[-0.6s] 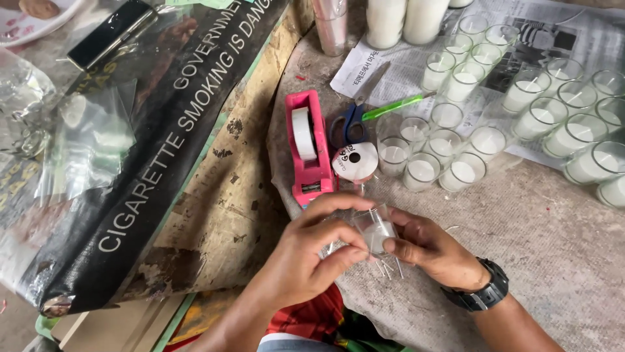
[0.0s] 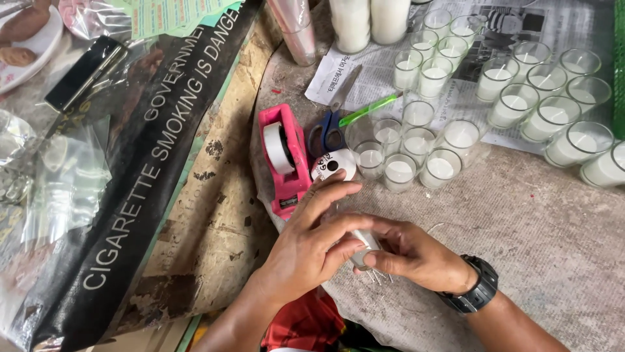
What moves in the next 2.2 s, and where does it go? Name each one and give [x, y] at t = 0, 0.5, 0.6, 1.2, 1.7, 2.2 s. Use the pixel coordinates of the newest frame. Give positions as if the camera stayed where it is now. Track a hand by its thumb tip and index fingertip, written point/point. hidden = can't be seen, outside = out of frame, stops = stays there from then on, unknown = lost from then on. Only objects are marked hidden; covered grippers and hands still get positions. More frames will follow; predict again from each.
small glass candle with clear plastic wrap: [362, 245] [357, 249] [356, 250] [369, 226] [366, 232] [374, 232]
pink tape dispenser: [284, 159] [284, 159] [284, 159] [285, 166] [281, 119] [273, 121]
left hand: [362, 241]/[367, 222] [379, 287]/[370, 228] [377, 298]/[369, 225] [301, 218]/[251, 172] [284, 164]/[258, 134] [336, 235]/[354, 218]
right hand: [361, 259]/[336, 229] [358, 264]/[348, 205] [358, 268]/[352, 200] [370, 244]/[363, 190] [365, 250]/[355, 201] [385, 252]/[359, 202]

